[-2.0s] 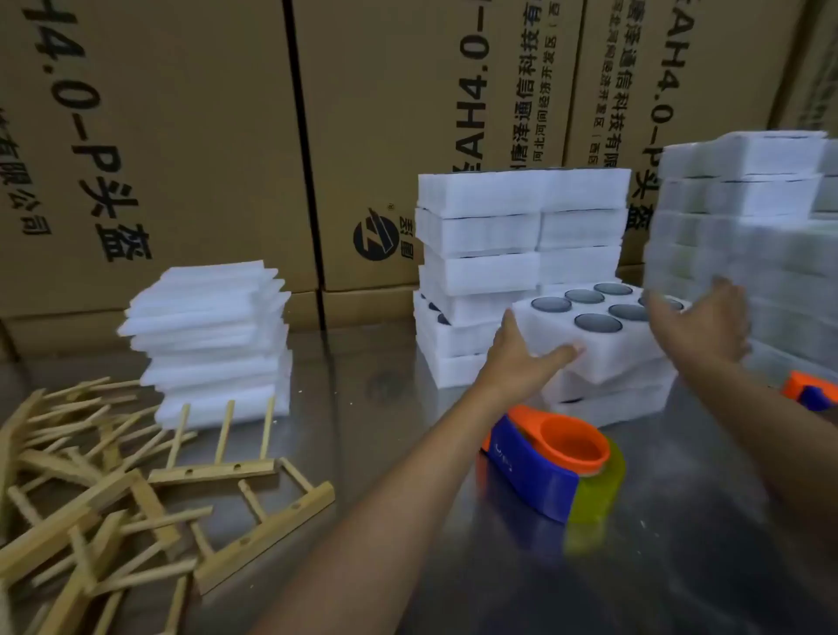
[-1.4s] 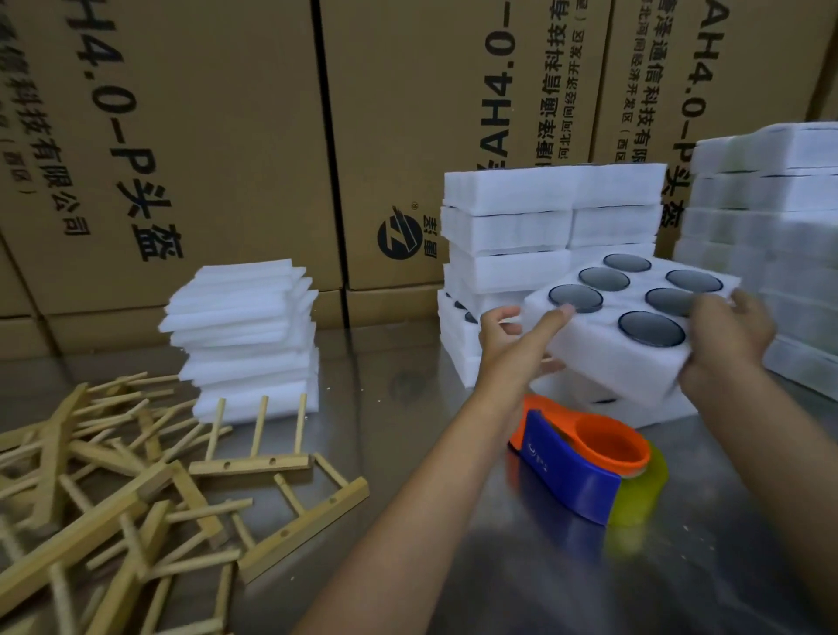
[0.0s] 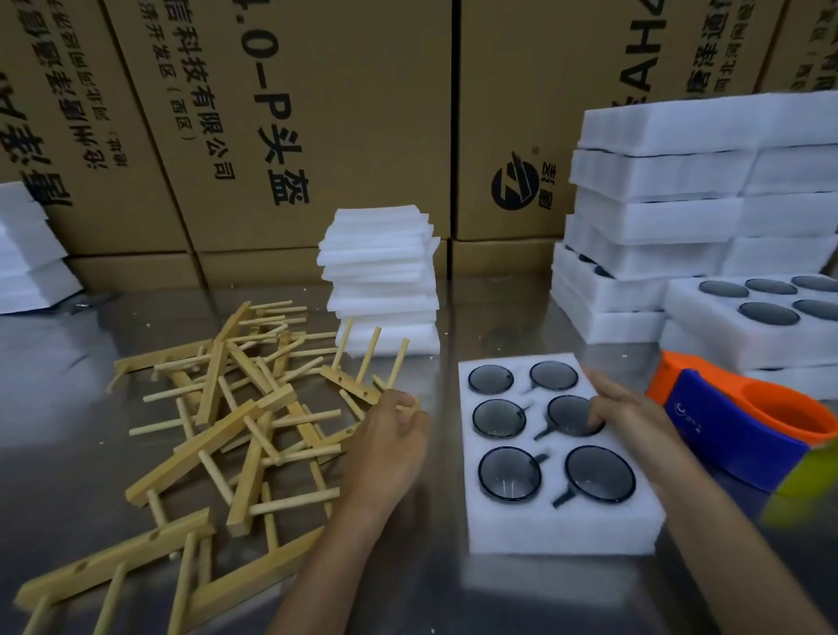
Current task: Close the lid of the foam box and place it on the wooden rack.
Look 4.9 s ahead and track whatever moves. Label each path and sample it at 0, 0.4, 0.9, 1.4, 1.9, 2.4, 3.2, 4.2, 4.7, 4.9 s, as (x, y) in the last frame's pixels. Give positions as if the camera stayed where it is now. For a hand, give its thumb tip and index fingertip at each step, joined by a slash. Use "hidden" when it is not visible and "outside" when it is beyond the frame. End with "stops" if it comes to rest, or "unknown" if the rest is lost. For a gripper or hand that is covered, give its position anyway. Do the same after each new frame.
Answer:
white foam tray with six glass cups: (550, 452) (507, 462) (511, 459) (539, 525) (534, 532) (522, 506) stops
white foam lid sheet: (377, 215) (377, 215) (394, 208) (509, 427) (507, 430) (510, 415) (515, 425) (527, 431) stops
three-peg wooden rack: (360, 373) (360, 373) (360, 373) (360, 373) (360, 373) (365, 356) (467, 349) (488, 395) (516, 411) (516, 411)
orange and blue tape dispenser: (740, 426) (740, 426) (740, 426) (740, 426) (740, 426) (740, 426) (740, 426) (765, 423) (735, 390) (721, 353)
left hand: (416, 404)/(415, 396) (364, 221)/(347, 199) (359, 232)/(365, 210) (486, 498)/(492, 458) (502, 483)/(455, 414) (395, 391)/(386, 387) (454, 295)/(442, 295) (479, 374)/(453, 355) (457, 342)/(455, 309) (551, 311)/(564, 309)
right hand: (587, 429)/(557, 367) (532, 413)/(512, 381) (539, 392)/(519, 381) (576, 380)/(550, 374) (559, 432)/(537, 382) (566, 421)/(545, 376) (570, 424)/(549, 384) (667, 388)/(699, 363) (747, 397)/(785, 431) (791, 358)/(766, 376)

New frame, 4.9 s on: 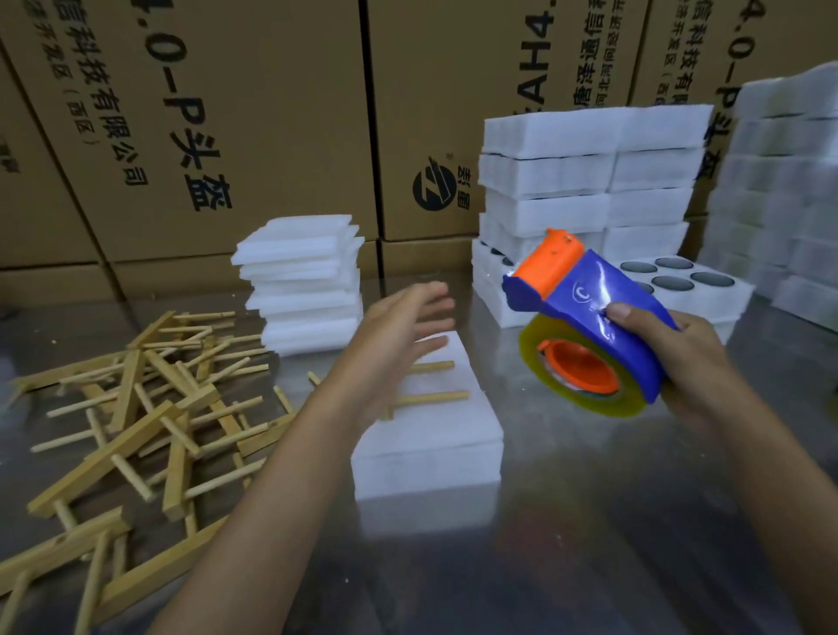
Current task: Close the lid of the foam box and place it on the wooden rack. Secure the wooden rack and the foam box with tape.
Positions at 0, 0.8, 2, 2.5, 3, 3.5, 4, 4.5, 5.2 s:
orange and blue tape dispenser: (587, 321) (549, 367) (622, 376) (541, 341) (507, 339) (512, 354) (528, 365) (543, 366) (543, 363)
left hand: (435, 290)/(449, 288) (465, 303)/(473, 317) (381, 283)/(385, 291) (299, 307)/(294, 322) (280, 347)/(279, 361) (290, 357)/(289, 380) (312, 382)/(306, 413) (326, 398)/(327, 422) (403, 318)/(401, 297)
right hand: (607, 312)/(599, 330) (582, 373)/(557, 370) (630, 416)/(605, 320) (561, 366)/(509, 286) (524, 364)/(475, 288) (534, 372)/(477, 307) (551, 380)/(495, 315) (563, 383)/(510, 312) (561, 379)/(509, 313)

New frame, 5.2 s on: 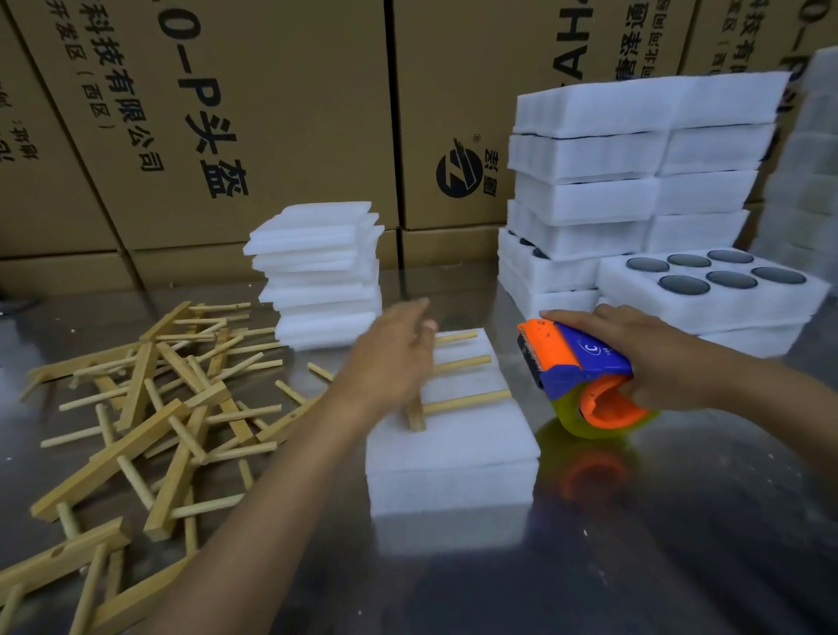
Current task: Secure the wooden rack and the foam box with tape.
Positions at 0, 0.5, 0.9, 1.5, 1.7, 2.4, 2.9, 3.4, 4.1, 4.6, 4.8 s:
orange and blue tape dispenser: (583, 371) (573, 324) (576, 375) (576, 376) (588, 375) (661, 393) (626, 405) (698, 384) (754, 443) stops
left hand: (427, 318)/(425, 294) (476, 348)/(475, 326) (473, 355)/(466, 331) (483, 349)/(461, 321) (483, 354)/(463, 326) (501, 349)/(499, 344) (577, 387)/(569, 393) (572, 362)/(587, 375) (561, 364)/(586, 366) (486, 307)/(483, 266) (501, 357)/(482, 325)
right hand: (604, 389)/(548, 314) (599, 341)/(541, 253) (604, 381)/(549, 308) (601, 382)/(552, 311) (614, 384)/(562, 303) (684, 385)/(613, 325) (650, 393)/(583, 341) (719, 396)/(689, 312) (600, 370)/(630, 357) (567, 391)/(566, 413) (564, 394)/(570, 421)

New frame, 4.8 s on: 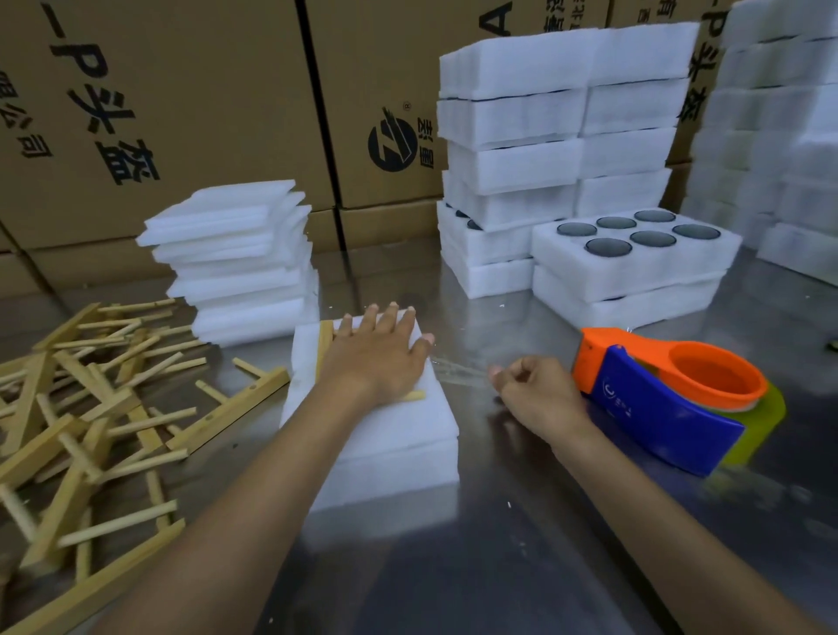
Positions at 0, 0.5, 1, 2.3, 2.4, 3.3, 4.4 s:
white foam tray with six glass cups: (389, 471) (389, 471) (389, 471) (389, 475) (389, 475) (408, 344) (395, 261)
white foam lid sheet: (386, 416) (386, 416) (386, 416) (389, 371) (389, 367) (403, 290) (390, 232)
three-peg wooden rack: (327, 354) (327, 354) (327, 354) (358, 341) (360, 340) (391, 278) (383, 224)
left hand: (427, 336)/(411, 304) (444, 387)/(408, 306) (336, 313)/(288, 287) unknown
right hand: (493, 367)/(501, 393) (469, 391)/(470, 403) (441, 386)/(470, 412) unknown

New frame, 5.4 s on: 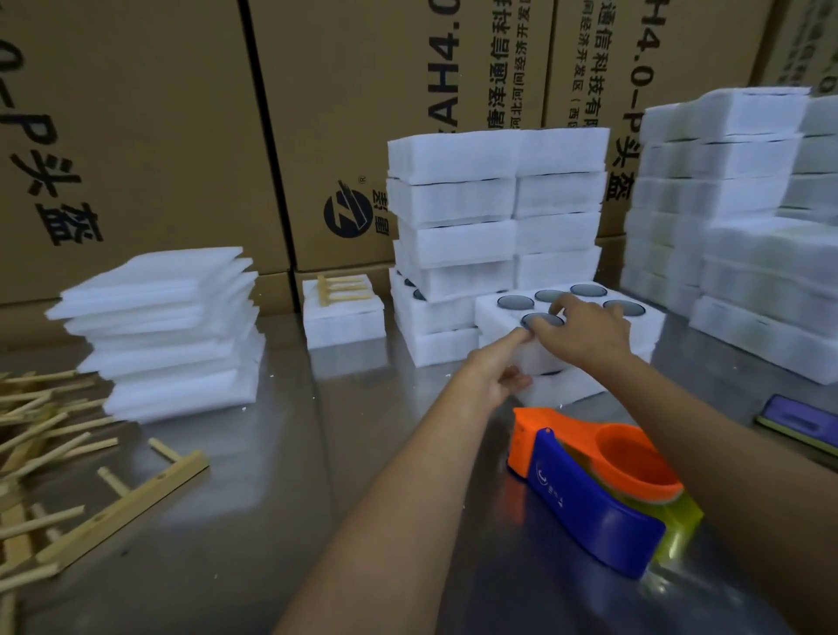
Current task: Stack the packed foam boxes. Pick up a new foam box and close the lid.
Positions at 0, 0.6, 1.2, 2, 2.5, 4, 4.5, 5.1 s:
white foam tray with six glass cups: (566, 325) (454, 353) (296, 478) (302, 522) (298, 523) (279, 623) (275, 631) (280, 624)
white foam lid sheet: (157, 268) (157, 268) (157, 268) (157, 268) (155, 269) (235, 533) (222, 547) (215, 592)
three-peg wooden rack: (123, 504) (123, 504) (123, 504) (123, 504) (123, 504) (120, 474) (70, 391) (196, 482)
left hand: (541, 333)/(525, 349) (441, 348)/(434, 367) (329, 612)/(340, 620) (116, 295)/(104, 261) (111, 285)/(124, 282) (110, 483)/(109, 495) (105, 370)/(114, 385) (223, 461)/(200, 407)
right hand: (534, 316)/(554, 315) (462, 310)/(476, 310) (323, 468)/(309, 441) (369, 428)/(352, 427) (366, 434)/(350, 437) (315, 466)/(305, 434) (312, 461)/(305, 425) (311, 468)/(303, 425)

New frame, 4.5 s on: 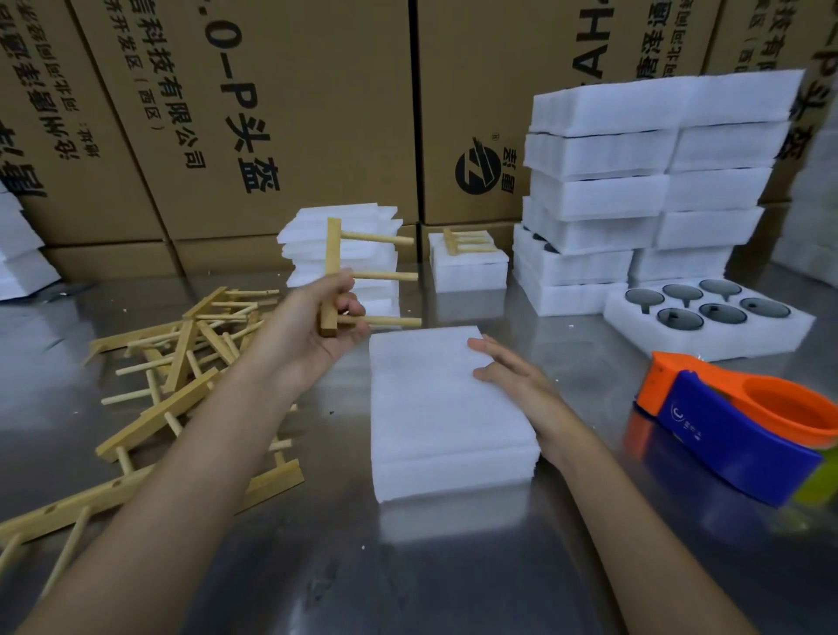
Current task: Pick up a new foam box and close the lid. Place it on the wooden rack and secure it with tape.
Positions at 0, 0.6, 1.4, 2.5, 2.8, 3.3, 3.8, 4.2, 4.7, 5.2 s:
orange and blue tape dispenser: (737, 427) (737, 427) (698, 426) (575, 396) (582, 393) (587, 401) (535, 367) (530, 352) (517, 346) (496, 348)
white foam lid sheet: (448, 393) (459, 411) (422, 429) stops
three-peg wooden rack: (351, 276) (422, 351) (464, 367) (418, 397) stops
left hand: (353, 270)/(355, 283) (423, 348)/(400, 310) (451, 349)/(408, 296) (519, 320)/(547, 336) (509, 321)/(530, 341) (505, 338)/(537, 320) (519, 267)/(544, 284) (484, 276)/(501, 253) (479, 293)/(491, 269) (465, 279)/(466, 286)
right hand: (477, 365)/(470, 337) (475, 370)/(468, 337) (700, 366)/(732, 366) (577, 401)/(638, 418) (594, 394)/(644, 425) (577, 431)/(633, 434) (525, 407)/(588, 392) (568, 377)/(572, 335) (552, 374)/(539, 354) (521, 378)/(527, 355)

